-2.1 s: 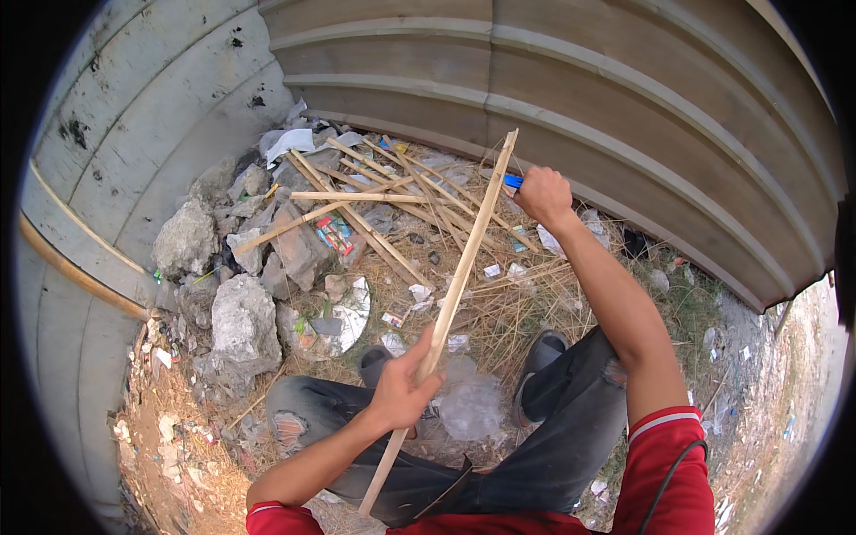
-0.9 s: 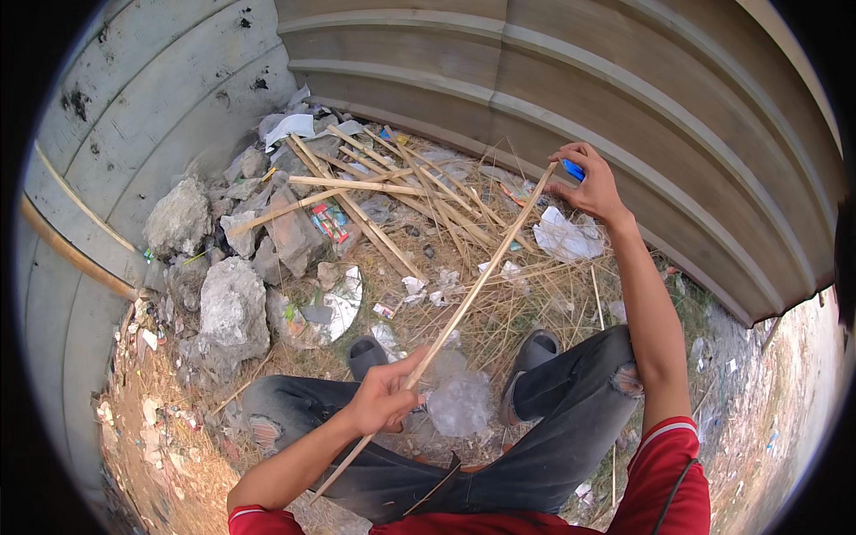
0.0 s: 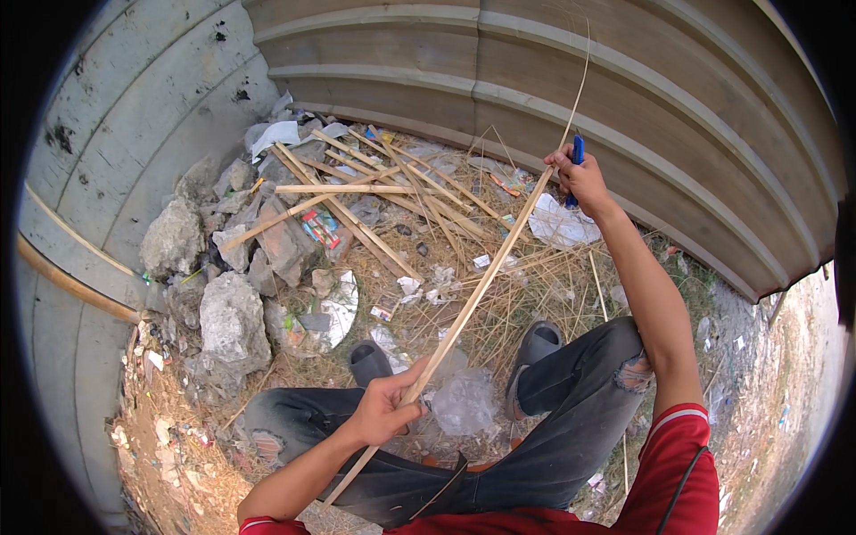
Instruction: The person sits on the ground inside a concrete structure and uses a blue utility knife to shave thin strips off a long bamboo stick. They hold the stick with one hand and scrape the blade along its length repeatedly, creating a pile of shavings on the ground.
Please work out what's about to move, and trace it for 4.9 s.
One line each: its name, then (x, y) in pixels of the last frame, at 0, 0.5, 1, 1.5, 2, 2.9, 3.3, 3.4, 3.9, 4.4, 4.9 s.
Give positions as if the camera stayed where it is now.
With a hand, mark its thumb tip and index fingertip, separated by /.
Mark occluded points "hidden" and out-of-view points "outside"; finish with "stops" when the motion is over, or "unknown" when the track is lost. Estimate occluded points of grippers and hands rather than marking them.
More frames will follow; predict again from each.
long bamboo stick: (459, 325) (473, 321) (398, 302) (383, 295) (396, 298) (451, 320) (443, 322) (443, 321) (447, 321) (450, 330) (454, 338)
blue utility knife: (576, 163) (630, 168) (482, 200) (414, 306) (418, 320) (532, 195) (528, 187) (527, 188) (534, 191) (540, 191) (554, 182)
left hand: (423, 408)/(432, 356) (425, 413)/(432, 365) (406, 341)/(395, 307) (394, 332)/(380, 301) (394, 342)/(395, 309) (424, 396)/(424, 359) (417, 391)/(424, 356) (416, 389)/(425, 356) (419, 390)/(426, 356) (423, 391)/(430, 360) (429, 397)/(435, 363)
right hand: (559, 151)/(557, 158) (628, 138)/(619, 140) (477, 209)/(486, 215) (409, 313)/(440, 308) (414, 323)/(443, 318) (523, 192)/(541, 203) (520, 191)/(541, 198) (519, 193)/(540, 198) (526, 201)/(536, 187) (529, 204)/(532, 189) (541, 190)/(541, 189)

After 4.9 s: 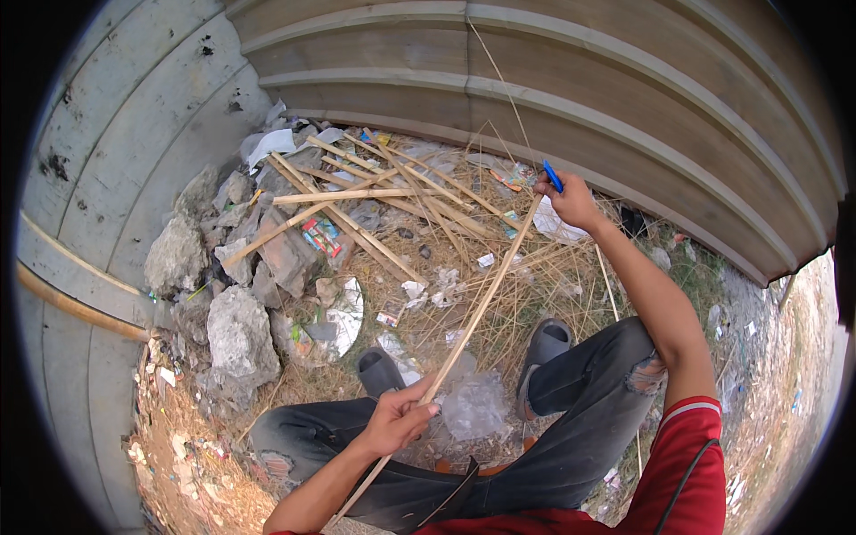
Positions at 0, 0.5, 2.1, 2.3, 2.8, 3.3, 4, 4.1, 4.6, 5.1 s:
long bamboo stick: (459, 346) (471, 339) (396, 313) (401, 306) (404, 293) (402, 300) (449, 324) (486, 336) (442, 302) (444, 284)
blue utility knife: (554, 178) (588, 175) (424, 268) (432, 258) (523, 167) (432, 282) (523, 175) (594, 141) (518, 190) (477, 228)
left hand: (435, 409)/(440, 373) (437, 413)/(440, 378) (410, 338)/(391, 303) (418, 348)/(401, 311) (413, 371)/(394, 328) (416, 360)/(396, 322) (430, 408)/(424, 367) (432, 430)/(432, 390) (428, 384)/(431, 343) (429, 380)/(442, 339)
right hand: (541, 187)/(541, 186) (572, 159)/(569, 163) (420, 287)/(440, 272) (426, 264)/(449, 251) (515, 180)/(530, 198) (430, 286)/(456, 282) (520, 176)/(535, 193) (581, 145)/(589, 167) (494, 191)/(488, 208) (442, 245)/(454, 254)

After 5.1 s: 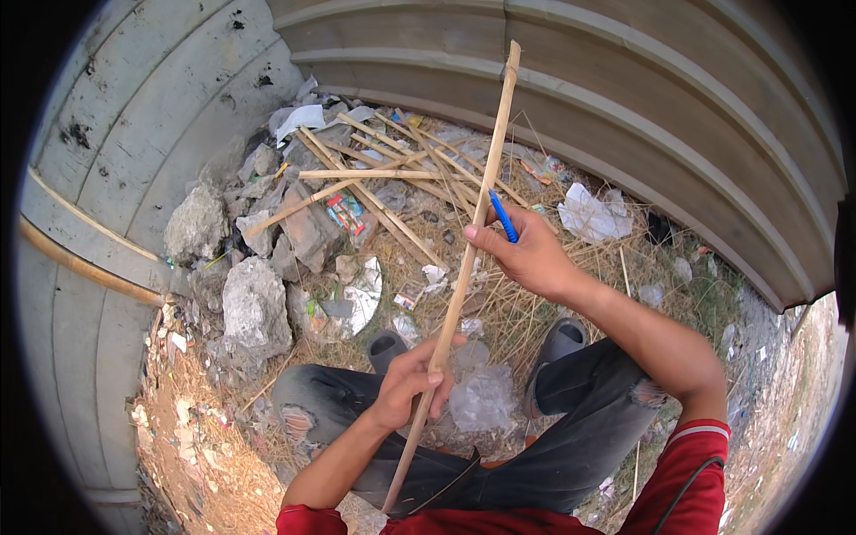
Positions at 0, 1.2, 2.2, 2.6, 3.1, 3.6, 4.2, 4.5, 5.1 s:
long bamboo stick: (465, 273) (432, 295) (480, 317) (460, 312) (444, 279) (495, 251) (485, 251) (473, 247) (474, 251)
blue utility knife: (504, 219) (449, 322) (575, 175) (532, 207) (482, 237) (553, 171) (536, 188) (511, 219) (502, 236)
left hand: (440, 369)/(458, 329) (424, 356)/(428, 315) (444, 395)/(454, 352) (440, 384)/(438, 341) (443, 362)/(428, 317) (451, 373)/(438, 323) (444, 370)/(437, 334) (434, 366)/(425, 331) (429, 371)/(429, 337)
right hand: (467, 233)/(478, 244) (440, 323)/(469, 320) (564, 173)/(579, 194) (521, 211)/(544, 224) (464, 253)/(480, 243) (522, 171)/(523, 187) (528, 193)/(537, 207) (503, 222)/(514, 234) (493, 241)/(506, 255)

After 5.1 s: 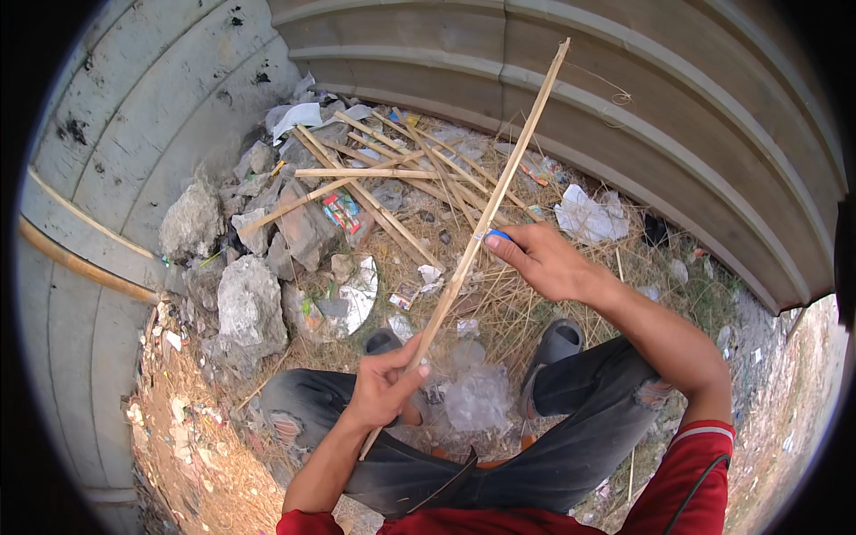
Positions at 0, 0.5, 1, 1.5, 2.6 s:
blue utility knife: (499, 237) (518, 258) (518, 218) (511, 227) (517, 223)
right hand: (490, 242)/(503, 256) (496, 230)/(516, 266) (508, 218)/(520, 234) (501, 229)/(519, 255) (505, 224)/(530, 249)

